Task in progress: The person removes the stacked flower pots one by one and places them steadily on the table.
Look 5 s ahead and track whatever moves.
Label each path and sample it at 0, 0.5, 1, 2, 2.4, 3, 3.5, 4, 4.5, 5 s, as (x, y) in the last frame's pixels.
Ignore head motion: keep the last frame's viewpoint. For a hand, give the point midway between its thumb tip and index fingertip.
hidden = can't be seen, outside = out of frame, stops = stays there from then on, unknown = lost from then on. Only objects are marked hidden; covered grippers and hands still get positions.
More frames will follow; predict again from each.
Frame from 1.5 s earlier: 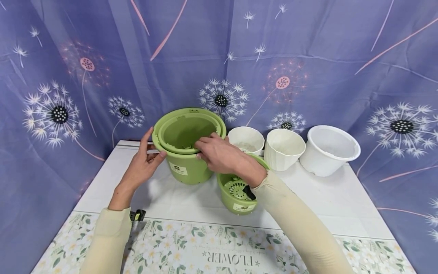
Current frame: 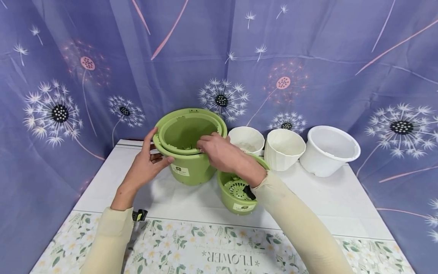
medium green plastic flower pot: (190, 135) (191, 135) (190, 134) (191, 134) (191, 133) (191, 131) (191, 129) (191, 127) stops
right hand: (204, 151) (207, 151) (209, 147) (203, 152) (205, 152) (204, 148) (203, 141) (203, 138) (204, 136) (204, 134)

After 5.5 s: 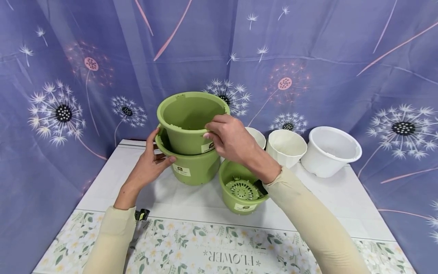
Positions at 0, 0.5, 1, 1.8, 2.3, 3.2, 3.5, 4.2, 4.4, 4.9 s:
medium green plastic flower pot: (193, 123) (193, 122) (193, 121) (193, 119) (193, 117) (194, 111) (198, 113) (210, 112) (216, 112) (230, 112)
right hand: (206, 133) (207, 130) (207, 128) (207, 125) (208, 120) (211, 111) (214, 110) (227, 109) (232, 109) (248, 109)

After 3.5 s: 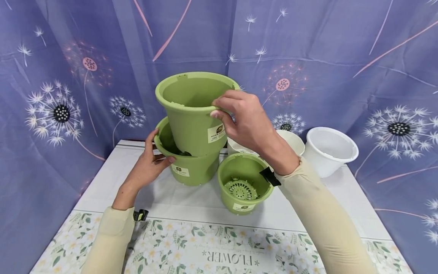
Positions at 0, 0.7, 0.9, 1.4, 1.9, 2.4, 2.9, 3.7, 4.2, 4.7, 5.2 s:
medium green plastic flower pot: (197, 113) (209, 112) (215, 112) (229, 112) (241, 113) (257, 115) (273, 118) (297, 125) (310, 131) (320, 140) (329, 148)
right hand: (213, 110) (226, 109) (231, 109) (247, 109) (261, 112) (278, 115) (294, 121) (319, 133) (332, 144) (345, 156) (356, 166)

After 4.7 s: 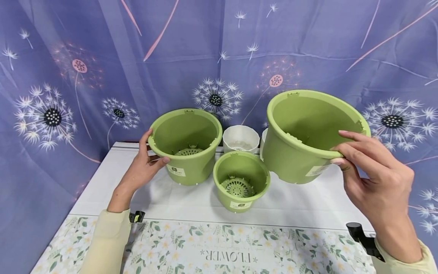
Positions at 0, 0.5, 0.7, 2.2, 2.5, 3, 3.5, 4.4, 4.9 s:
medium green plastic flower pot: (311, 136) (321, 144) (323, 147) (314, 169) (313, 171) (310, 175) (310, 179) (308, 182) (307, 181)
right hand: (336, 151) (347, 161) (348, 164) (333, 190) (332, 193) (329, 199) (329, 201) (325, 202) (323, 203)

